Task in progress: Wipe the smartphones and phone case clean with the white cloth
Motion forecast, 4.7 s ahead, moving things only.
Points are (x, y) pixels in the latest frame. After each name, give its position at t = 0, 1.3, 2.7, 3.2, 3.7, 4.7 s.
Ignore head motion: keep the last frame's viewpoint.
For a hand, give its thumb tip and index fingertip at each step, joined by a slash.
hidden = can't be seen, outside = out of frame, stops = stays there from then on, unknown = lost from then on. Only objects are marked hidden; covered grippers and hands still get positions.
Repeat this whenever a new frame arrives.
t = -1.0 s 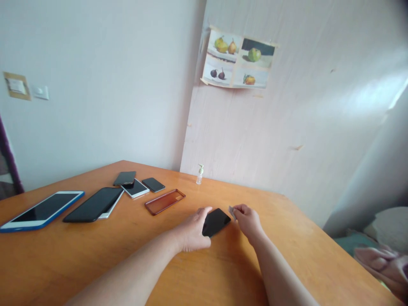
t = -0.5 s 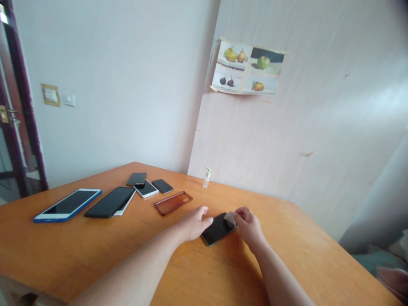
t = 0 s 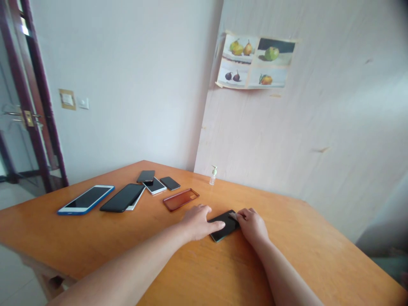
small white cloth: (235, 217) (219, 214) hidden (222, 217) (215, 222) (233, 212)
left hand: (223, 224)/(213, 213) (221, 215)/(221, 215) (216, 243)/(213, 212) (216, 243)/(213, 210) (215, 242)/(213, 205) (215, 242)/(212, 204)
right hand: (239, 214)/(237, 218) (225, 212)/(224, 219) (223, 226)/(216, 229) (227, 222)/(223, 224) (220, 224)/(213, 222) (233, 219)/(232, 211)

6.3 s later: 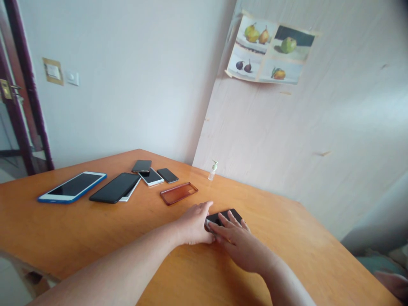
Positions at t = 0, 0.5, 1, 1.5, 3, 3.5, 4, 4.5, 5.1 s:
black smartphone: (222, 219) (222, 219) (223, 222) (222, 222) (222, 221) (222, 220) (222, 219) (221, 220) (232, 217)
small white cloth: (208, 224) (215, 217) (224, 222) (219, 232) (230, 220) (229, 219) (237, 209) (229, 213) (215, 218)
right hand: (220, 235)/(211, 222) (221, 229)/(215, 218) (228, 233)/(221, 222) (226, 244)/(217, 230) (233, 221)/(232, 227) (231, 223)/(229, 225) (233, 220)/(228, 220) (231, 218)/(225, 217) (220, 222)/(214, 219)

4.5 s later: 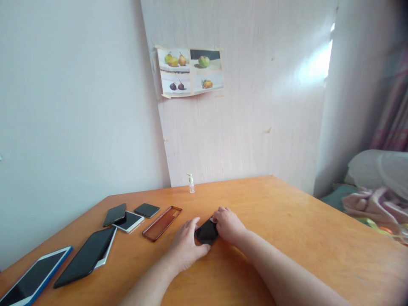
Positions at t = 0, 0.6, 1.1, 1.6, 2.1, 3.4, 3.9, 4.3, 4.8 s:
black smartphone: (210, 229) (218, 221) (218, 222) (217, 223) (210, 226) (212, 233) stops
small white cloth: (213, 219) (202, 232) (198, 231) (202, 229) (207, 225) (212, 226) stops
small clear pump bottle: (191, 184) (191, 184) (191, 184) (191, 184) (191, 184) (192, 186) (194, 189) (207, 205) (234, 237)
left hand: (206, 246)/(200, 220) (205, 247)/(200, 218) (206, 247)/(199, 217) (207, 247)/(199, 217) (206, 246)/(199, 217) (202, 235)/(199, 222) (202, 233)/(198, 220) stops
right hand: (218, 223)/(214, 224) (210, 232)/(205, 231) (206, 237)/(201, 235) (208, 235)/(205, 234) (210, 234)/(207, 235) (188, 183)/(193, 181) (191, 186)/(196, 189) unknown

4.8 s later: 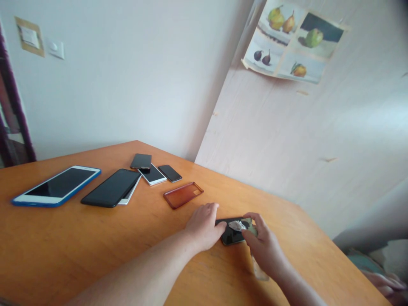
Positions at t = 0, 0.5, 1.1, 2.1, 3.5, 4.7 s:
small clear pump bottle: (257, 251) (257, 252) (258, 252) (258, 251) (211, 175) (212, 173)
right hand: (245, 230)/(243, 219) (247, 232)/(244, 224) (248, 230)/(245, 224) (247, 230)/(244, 224) (211, 170)/(213, 167) (255, 209)/(254, 221)

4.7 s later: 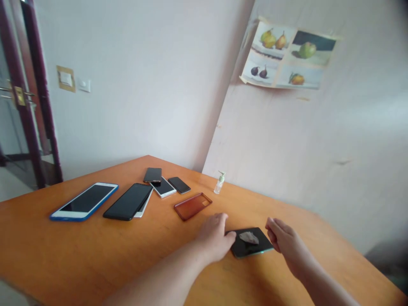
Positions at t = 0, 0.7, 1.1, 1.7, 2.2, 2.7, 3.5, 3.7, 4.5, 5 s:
small white cloth: (249, 237) (249, 237) (245, 234) (243, 236) (241, 237) (237, 239) (246, 233) (237, 235) (258, 233) (260, 234)
left hand: (232, 233)/(230, 221) (232, 229)/(228, 220) (240, 247)/(233, 223) (235, 252)/(236, 226) (236, 253)/(236, 227) (239, 257)/(241, 229) (243, 268)/(237, 222) (243, 263)/(237, 220) (243, 269)/(238, 226) (242, 261)/(239, 227)
right hand: (267, 219)/(267, 232) (272, 230)/(262, 226) (255, 250)/(246, 231) (251, 256)/(242, 238) (250, 257)/(240, 239) (250, 257)/(238, 240) (252, 248)/(244, 236) (247, 255)/(236, 236) (261, 247)/(254, 236) (264, 247)/(257, 236)

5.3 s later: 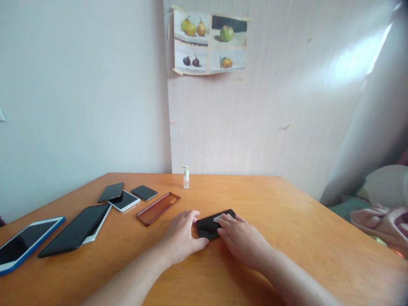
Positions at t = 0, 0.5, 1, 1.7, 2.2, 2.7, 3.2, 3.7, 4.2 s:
small white cloth: (217, 219) (218, 222) (215, 228) (227, 221) (216, 223) (208, 219) (224, 211) stops
left hand: (204, 240)/(200, 216) (205, 243)/(204, 221) (203, 244)/(203, 223) (202, 245)/(201, 222) (204, 247)/(199, 214) (205, 246)/(198, 206) stops
right hand: (221, 230)/(215, 223) (221, 230)/(215, 226) (221, 236)/(215, 232) (227, 228)/(224, 228) (217, 228)/(213, 229) (209, 229)/(207, 219) (223, 217)/(221, 213) stops

